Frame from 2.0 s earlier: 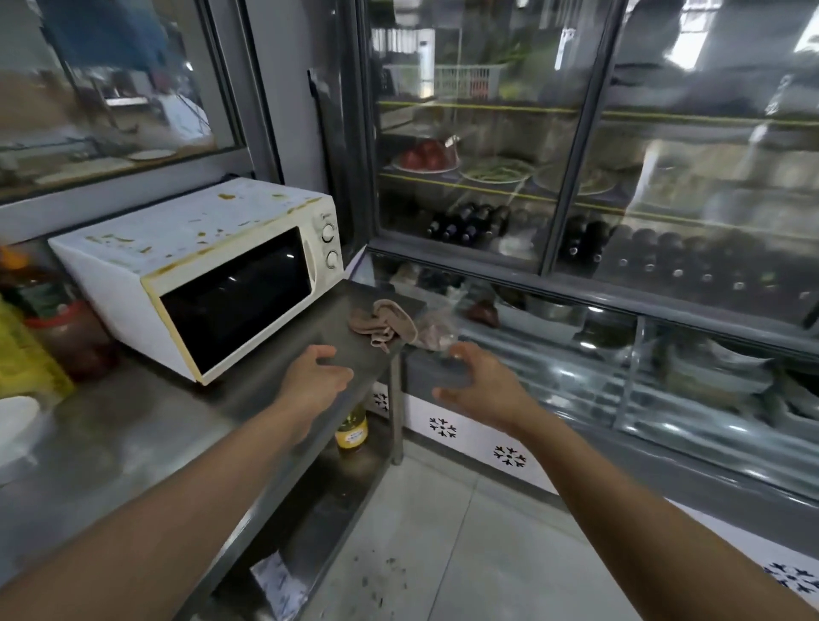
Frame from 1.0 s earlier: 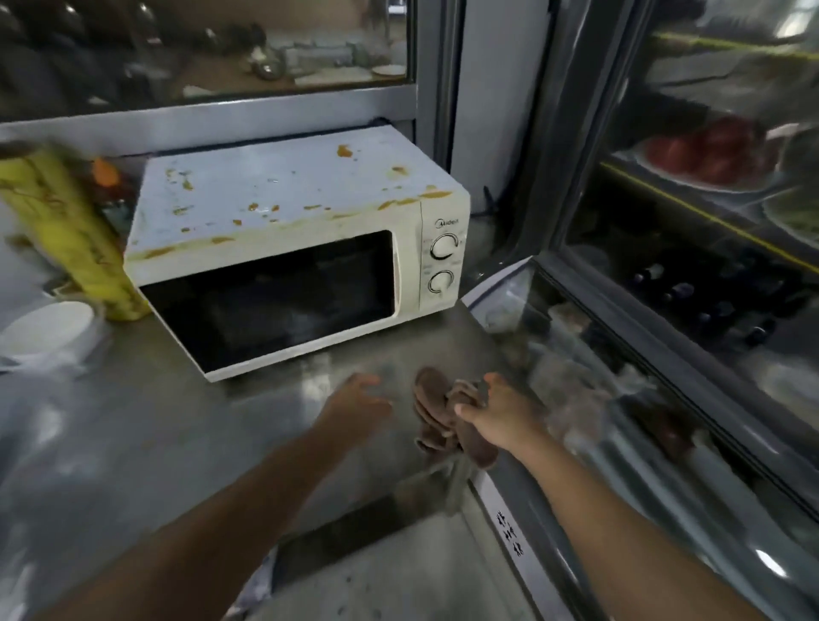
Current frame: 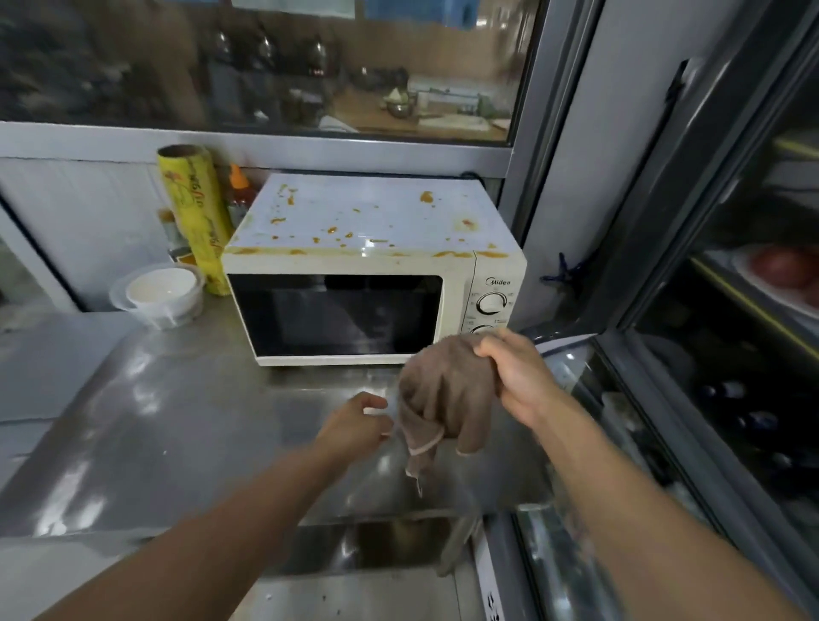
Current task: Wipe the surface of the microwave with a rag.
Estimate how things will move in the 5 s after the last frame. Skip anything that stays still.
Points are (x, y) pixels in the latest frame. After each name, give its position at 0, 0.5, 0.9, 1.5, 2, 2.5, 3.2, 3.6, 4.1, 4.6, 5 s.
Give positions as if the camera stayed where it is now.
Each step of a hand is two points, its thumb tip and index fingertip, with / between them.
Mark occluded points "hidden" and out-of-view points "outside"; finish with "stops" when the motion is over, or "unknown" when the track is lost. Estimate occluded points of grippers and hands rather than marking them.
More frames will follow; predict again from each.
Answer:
brown cloth rag: (448, 397) (413, 313) (384, 336) (369, 342) (424, 259) (460, 217) (466, 250) (441, 246) (452, 249) (455, 209) (418, 211)
left hand: (390, 420)/(390, 405) (374, 345)/(375, 354) (290, 307)/(274, 322) (267, 280)/(270, 269) (400, 200)/(406, 208) (448, 179)/(471, 155) (415, 222)/(410, 201) (372, 229)/(383, 227) (359, 225)/(378, 216) (373, 199)/(379, 200) (359, 204)/(378, 196)
right hand: (473, 353)/(476, 347) (448, 279)/(433, 245) (480, 283)/(492, 244) (451, 346)/(455, 323) (447, 206)/(436, 209) (481, 200)/(484, 182) (465, 235)/(475, 212) (421, 245)/(422, 224) (442, 242)/(446, 223) (443, 195)/(452, 184) (406, 209)/(398, 198)

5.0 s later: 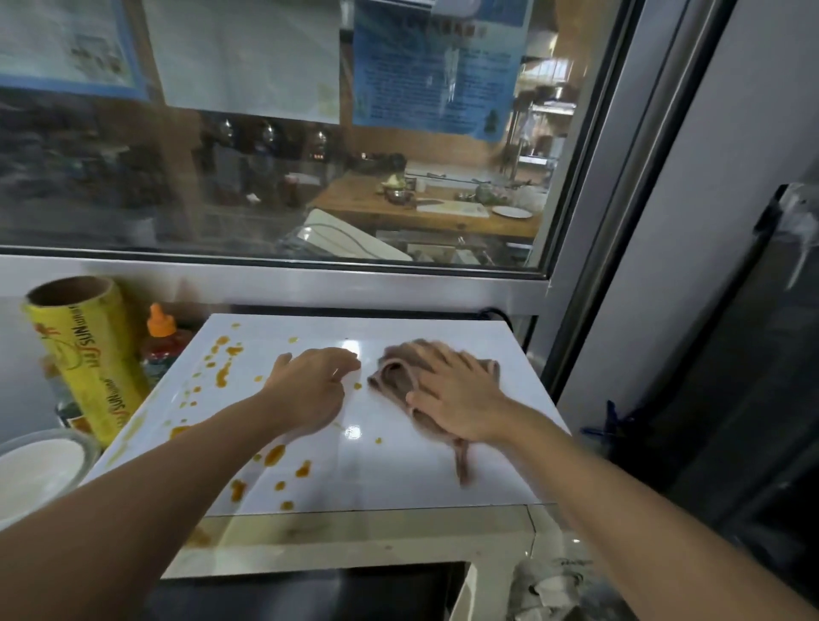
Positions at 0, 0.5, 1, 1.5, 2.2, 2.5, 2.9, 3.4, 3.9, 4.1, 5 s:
brown cloth rag: (422, 380) (409, 346) (334, 369) (247, 379) (153, 442) (160, 427) (138, 532) (314, 420) (381, 431) (307, 497) (422, 531)
left hand: (331, 377)/(361, 357) (261, 368)/(279, 355) (189, 371)/(209, 346) (144, 397)/(178, 361) (80, 445)/(97, 397) (41, 490)/(68, 441) (24, 523)/(77, 466) (67, 508)/(111, 463) (139, 471)/(175, 436) (158, 477)/(190, 439) (348, 440)/(383, 480)
right hand: (405, 392)/(392, 362) (390, 343)/(388, 319) (326, 369)/(306, 339) (243, 383)/(208, 352) (146, 453)/(98, 414) (127, 433)/(125, 400) (133, 567)/(92, 505) (283, 413)/(292, 379) (364, 422)/(347, 387) (276, 506)/(270, 439) (438, 562)/(395, 447)

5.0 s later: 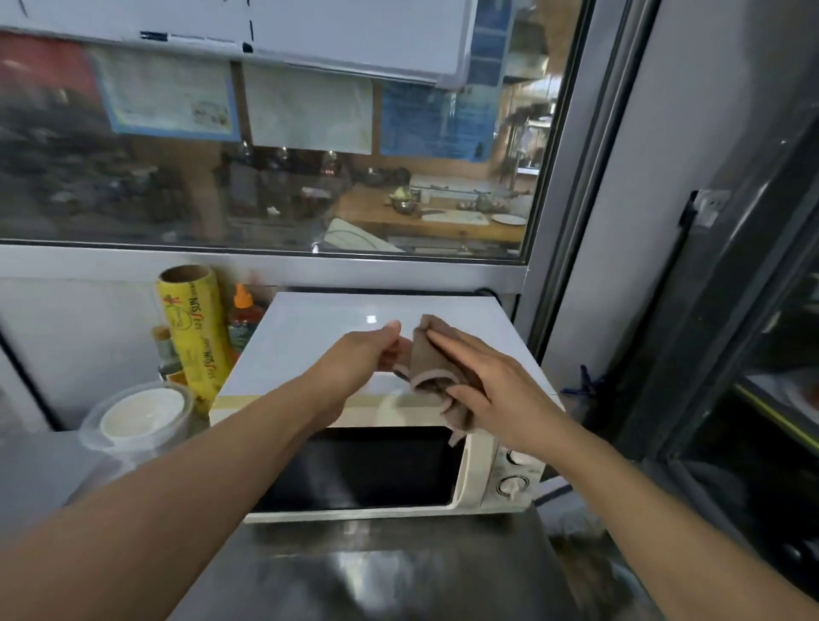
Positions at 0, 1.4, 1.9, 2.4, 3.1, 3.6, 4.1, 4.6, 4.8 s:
brown cloth rag: (438, 369) (432, 367) (477, 291) (455, 316) (481, 309) (482, 308) (475, 305) (419, 302) (402, 328)
left hand: (400, 323)/(416, 351) (390, 353)/(388, 344) (444, 296)/(453, 287) (404, 307)/(408, 293) (402, 312)/(403, 297) (402, 312)/(404, 297) (402, 312)/(403, 296) (354, 320)/(356, 306) (350, 319)/(356, 303)
right hand: (447, 384)/(424, 324) (464, 367)/(476, 354) (516, 301)/(504, 291) (464, 317)/(443, 305) (492, 311)/(479, 298) (491, 316)/(479, 302) (481, 310)/(466, 296) (411, 305)/(397, 294) (410, 326)/(387, 320)

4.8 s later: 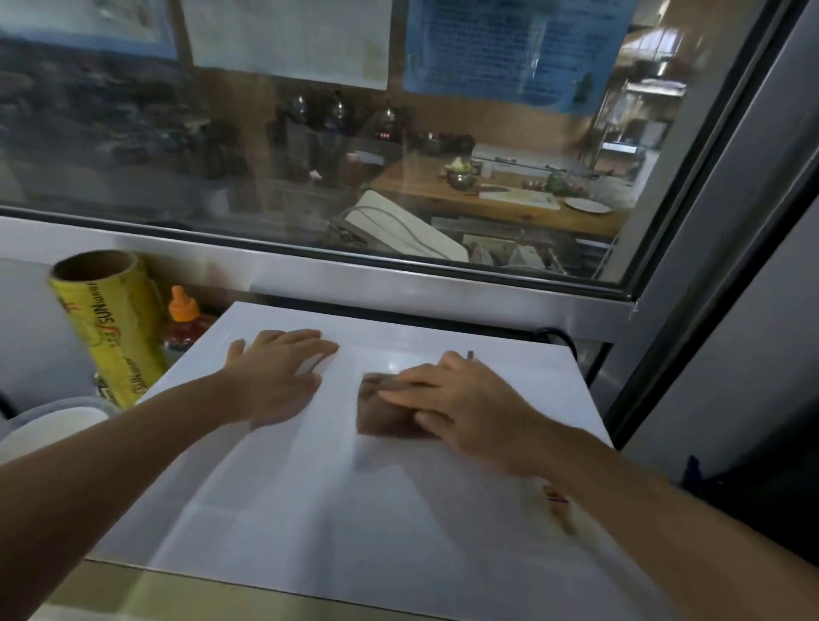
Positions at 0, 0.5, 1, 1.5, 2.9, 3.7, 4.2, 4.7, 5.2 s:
brown cloth rag: (399, 406) (316, 384) (256, 368) (212, 366) (118, 436) (274, 490) (397, 550) (516, 506) (547, 392)
left hand: (323, 368)/(340, 338) (239, 367)/(258, 335) (183, 387)/(207, 341) (149, 414)/(163, 356) (56, 523)/(56, 425) (165, 482)/(214, 423) (246, 475)/(276, 442) (353, 492)/(369, 453) (351, 487)/(366, 451)
right hand: (411, 408)/(376, 386) (321, 391)/(294, 371) (256, 376)/(243, 354) (224, 371)/(199, 350) (127, 455)/(108, 422) (308, 504)/(258, 463) (441, 587)/(374, 537) (560, 534)/(498, 478) (580, 411)/(545, 377)

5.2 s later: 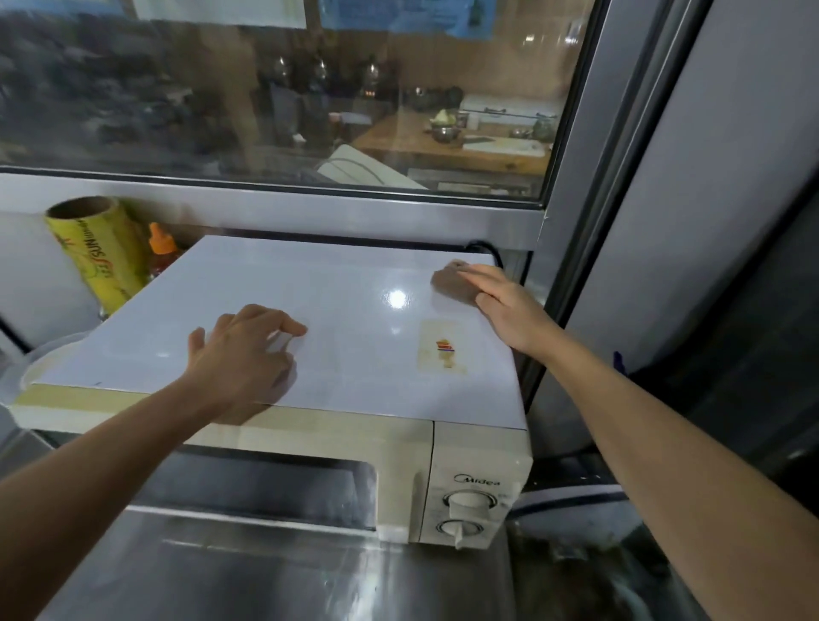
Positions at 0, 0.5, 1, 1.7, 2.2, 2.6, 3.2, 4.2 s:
brown cloth rag: (458, 283) (468, 423) (457, 412) (487, 419) (241, 392) (239, 397) (70, 381) (77, 390)
left hand: (289, 348)/(302, 326) (254, 374)/(275, 356) (236, 377)/(268, 346) (236, 375)/(266, 349) (77, 377)/(120, 347) (71, 359)/(102, 346) outside/(22, 325) outside/(14, 343)
right hand: (483, 296)/(458, 272) (499, 466)/(461, 380) (467, 478)/(458, 383) (470, 483)/(486, 385) (220, 466)/(240, 373) (231, 442)/(252, 372) (55, 426)/(69, 355) (64, 418)/(82, 365)

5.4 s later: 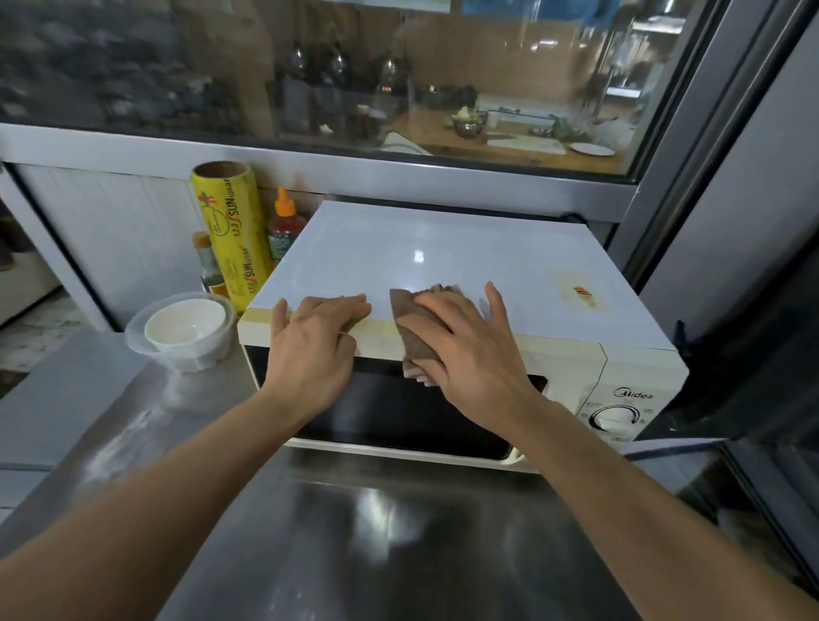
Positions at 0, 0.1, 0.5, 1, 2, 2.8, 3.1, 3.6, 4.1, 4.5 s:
brown cloth rag: (422, 329) (435, 331) (454, 334) (503, 340) (661, 373) (648, 391) (623, 400) (595, 377) (563, 393) (539, 434)
left hand: (337, 333)/(368, 300) (340, 333)/(368, 302) (339, 333)/(369, 302) (447, 343)/(454, 310) (505, 348)/(488, 325) (503, 348)/(487, 327) stops
right hand: (423, 361)/(410, 319) (434, 354)/(422, 319) (446, 354)/(444, 322) (500, 371)/(495, 320) (651, 375)/(685, 320) (614, 420)/(680, 380) (581, 420)/(620, 382) (549, 383)/(571, 362) (537, 401)/(570, 361) (520, 436)/(551, 425)

